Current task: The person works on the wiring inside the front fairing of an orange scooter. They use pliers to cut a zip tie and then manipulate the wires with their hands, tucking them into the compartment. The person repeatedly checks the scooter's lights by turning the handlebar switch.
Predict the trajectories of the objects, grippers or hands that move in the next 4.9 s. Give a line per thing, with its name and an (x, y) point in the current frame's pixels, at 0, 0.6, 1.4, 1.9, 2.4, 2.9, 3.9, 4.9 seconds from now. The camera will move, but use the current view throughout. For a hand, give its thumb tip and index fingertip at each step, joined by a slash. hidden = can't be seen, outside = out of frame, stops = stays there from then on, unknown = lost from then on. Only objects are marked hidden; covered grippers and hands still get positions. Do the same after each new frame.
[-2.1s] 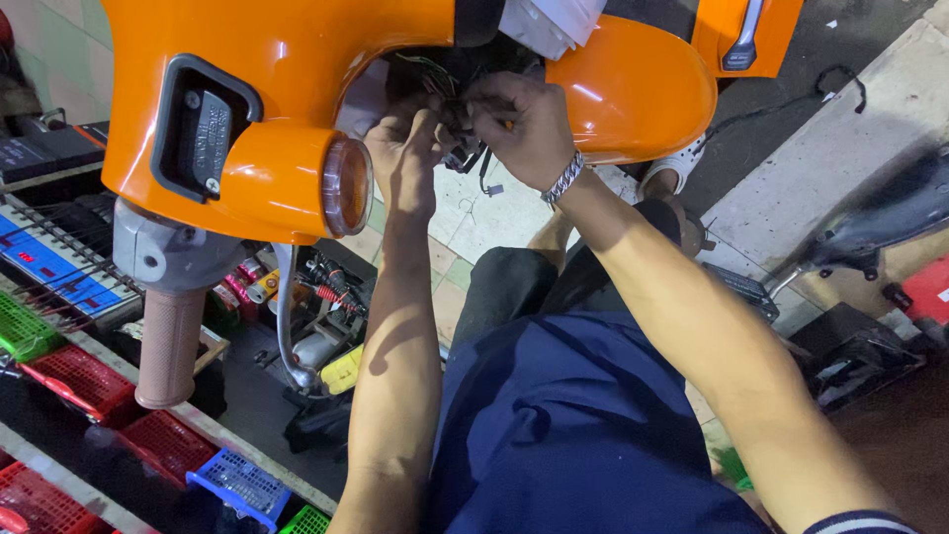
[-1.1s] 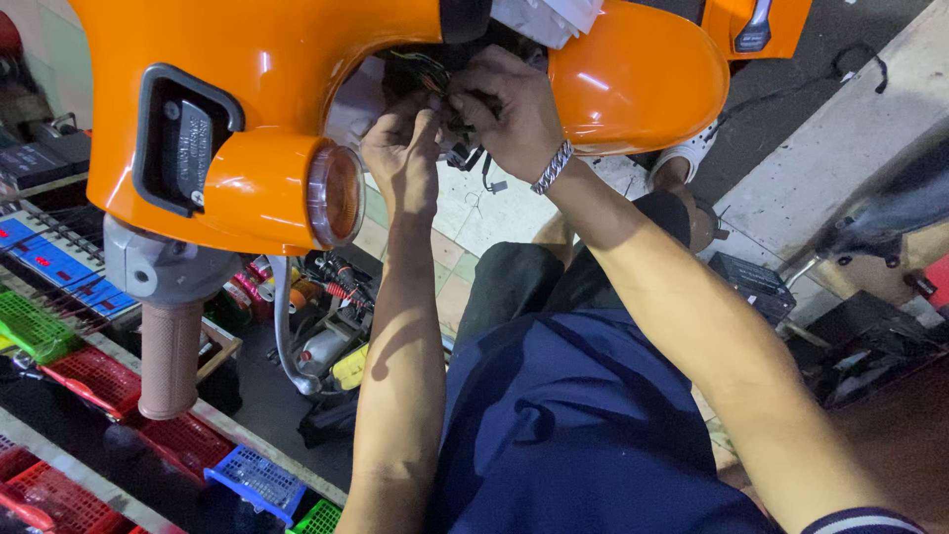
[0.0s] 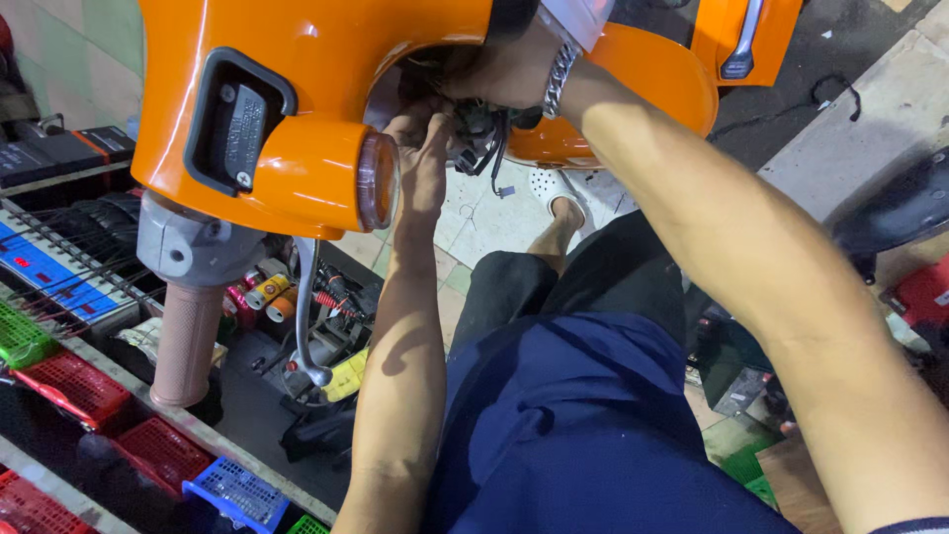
orange scooter handlebar assembly: (311, 44) (311, 44) (311, 44) (311, 44) (311, 44) (311, 44) (311, 44) (231, 17)
multicolored wire bundle: (466, 116) (465, 111) (465, 113) (465, 111) (461, 103) (463, 97) (353, 100) hidden
left hand: (443, 115)/(444, 117) (441, 112)/(437, 103) (430, 100)/(433, 108) (431, 98)/(434, 106) (436, 109)/(440, 111) (439, 115)/(433, 109) (377, 125)/(375, 89) (302, 140)/(351, 84)
right hand: (449, 86)/(449, 53) (448, 81)/(452, 56) (449, 86)/(449, 73) (452, 79)/(455, 63) (498, 71)/(492, 65) (532, 64)/(528, 97) (511, 16)/(515, 37) outside

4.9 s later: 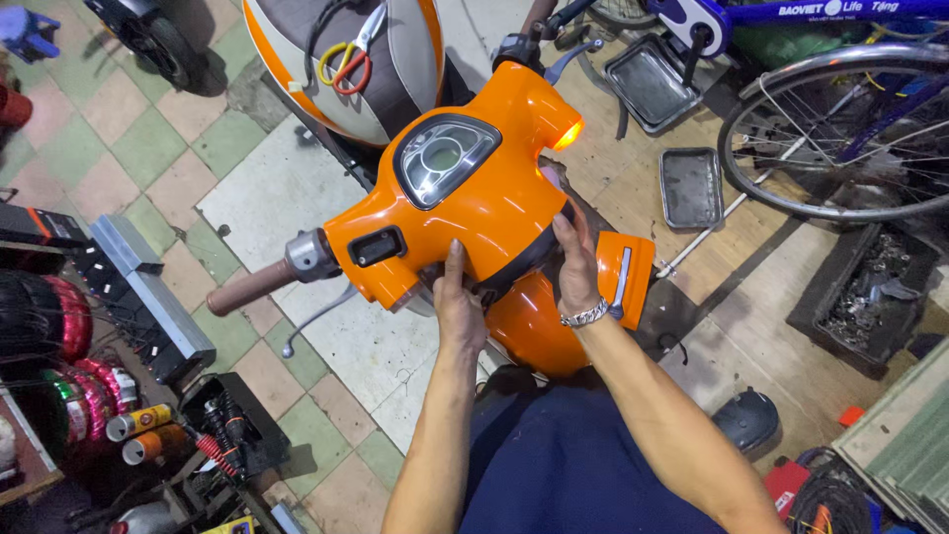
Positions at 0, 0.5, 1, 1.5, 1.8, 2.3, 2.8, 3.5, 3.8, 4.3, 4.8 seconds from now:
orange scooter handlebar assembly: (472, 190) (428, 225) (411, 218) (430, 228) (441, 225) (441, 223) (452, 227) stops
left hand: (451, 248)/(473, 236) (371, 264)/(402, 243) (336, 235)/(371, 242) (370, 266)/(383, 298) (438, 286)/(433, 311) (512, 128)/(480, 98) (524, 124)/(489, 105) (517, 124)/(478, 98) (515, 119)/(480, 85) (516, 127)/(486, 108) (519, 123)/(476, 82)
right hand: (561, 222)/(559, 197) (462, 308)/(512, 266) (391, 326)/(462, 290) (487, 293)/(505, 276) (510, 256)/(513, 266) (434, 248)/(459, 212) (456, 236)/(476, 216) stops

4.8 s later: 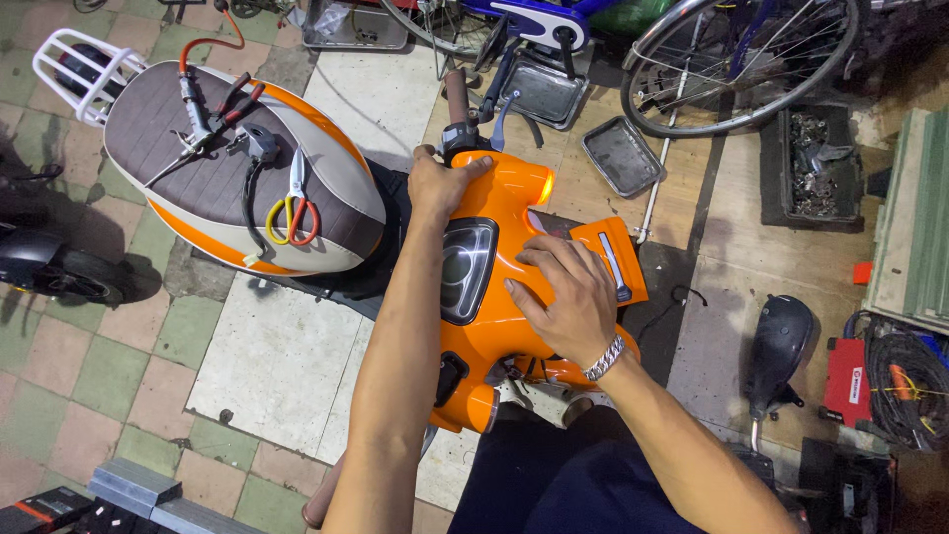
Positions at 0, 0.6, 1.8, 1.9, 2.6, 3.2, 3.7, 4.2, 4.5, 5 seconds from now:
orange scooter handlebar assembly: (497, 282) (496, 281) (497, 283) (497, 284) (494, 284) (495, 286) (496, 284) (500, 285) (485, 265) (332, 363)
left hand: (489, 163)/(426, 150) (488, 161)/(437, 153) (487, 162)/(437, 163) (486, 163)/(442, 163) (484, 165)/(434, 158) (482, 167)/(431, 163) (481, 167)/(430, 155) (485, 165)/(437, 148) (455, 145)/(398, 119) (512, 330)/(496, 320)
right hand: (512, 284)/(525, 260) (510, 284)/(524, 259) (514, 284)/(528, 259) (513, 285)/(527, 260) (512, 288)/(525, 262) (513, 289)/(526, 265) (514, 288)/(527, 264) (520, 285)/(535, 260) (572, 263)/(580, 236) (527, 280)/(524, 259)

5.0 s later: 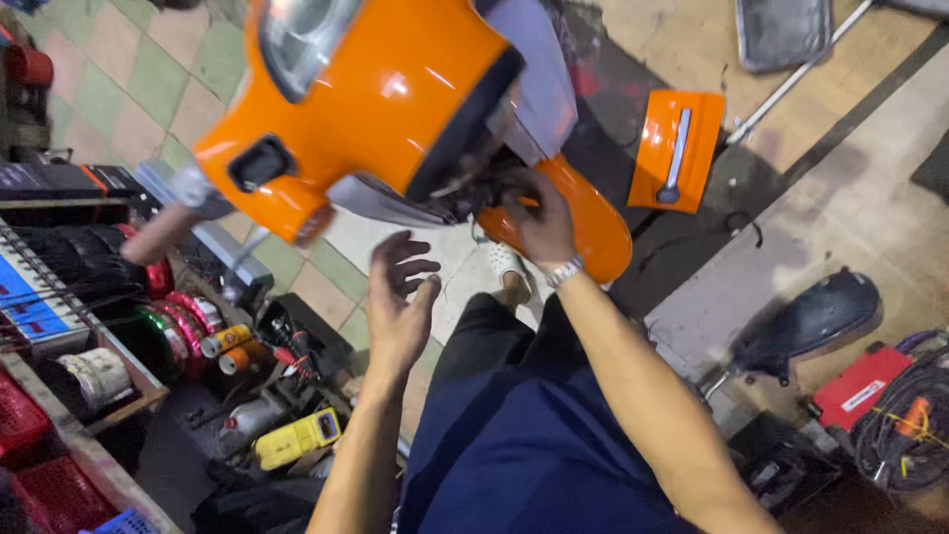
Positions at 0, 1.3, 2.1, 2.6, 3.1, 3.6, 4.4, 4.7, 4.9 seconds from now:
multicolored wire bundle: (477, 193) (434, 201) (428, 199) (422, 197) (424, 203) stops
left hand: (428, 268)/(417, 249) (428, 220)/(422, 201) (419, 216)/(417, 210) (418, 219)/(416, 207) (415, 220)/(422, 213) stops
right hand: (507, 201)/(514, 173) (448, 197)/(451, 188) (446, 195)/(448, 189) (445, 202)/(446, 195) (449, 199)/(449, 191) (444, 204)/(444, 198) (444, 215)/(445, 199) stops

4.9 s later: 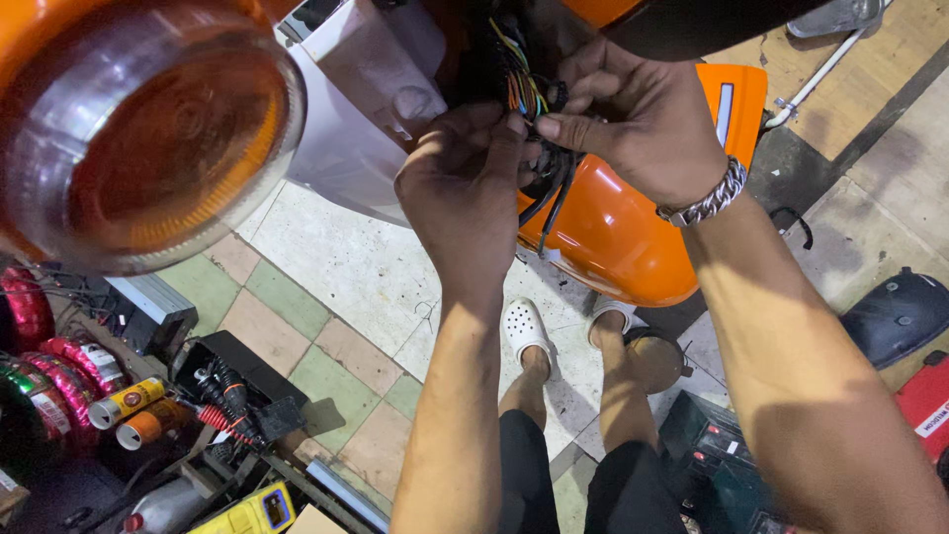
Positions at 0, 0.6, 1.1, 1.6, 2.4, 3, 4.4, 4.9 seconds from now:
multicolored wire bundle: (523, 93) (526, 93) (546, 99) (530, 111) (541, 114) (547, 108) stops
left hand: (511, 116)/(509, 112) (516, 116)/(513, 111) (533, 116)/(527, 107) (525, 134)/(514, 125) (539, 141)/(526, 133) (543, 135)/(529, 127) (563, 141)/(551, 118) (565, 144)/(552, 114)
right hand: (546, 130)/(565, 92) (547, 124)/(565, 102) (566, 127)/(579, 85) (555, 146)/(562, 109) (570, 145)/(576, 108) (578, 131)/(585, 105) stops

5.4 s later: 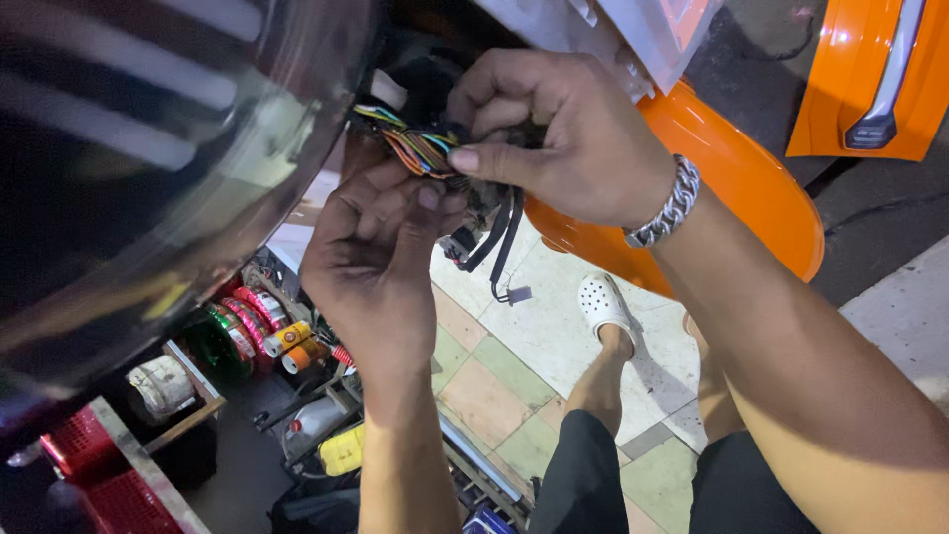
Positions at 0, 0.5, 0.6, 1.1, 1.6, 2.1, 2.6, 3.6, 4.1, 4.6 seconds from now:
multicolored wire bundle: (420, 150) (407, 133) (402, 127) (461, 201) (397, 130) (393, 125) (411, 118) (424, 133) (457, 69) (403, 103)
left hand: (426, 192)/(408, 161) (448, 179)/(447, 179) (438, 178)/(445, 175) (409, 149)/(400, 135) (358, 145)/(358, 111) (357, 138)/(338, 107) (374, 129)/(390, 118) (399, 135)/(385, 105) (355, 120)/(350, 93) (381, 116)/(372, 99)
right hand: (460, 164)/(461, 125) (455, 146)/(458, 117) (455, 143)/(460, 115) (461, 149)/(461, 107) (411, 119)/(420, 77) (441, 126)/(447, 117) (453, 123)/(459, 115) unknown

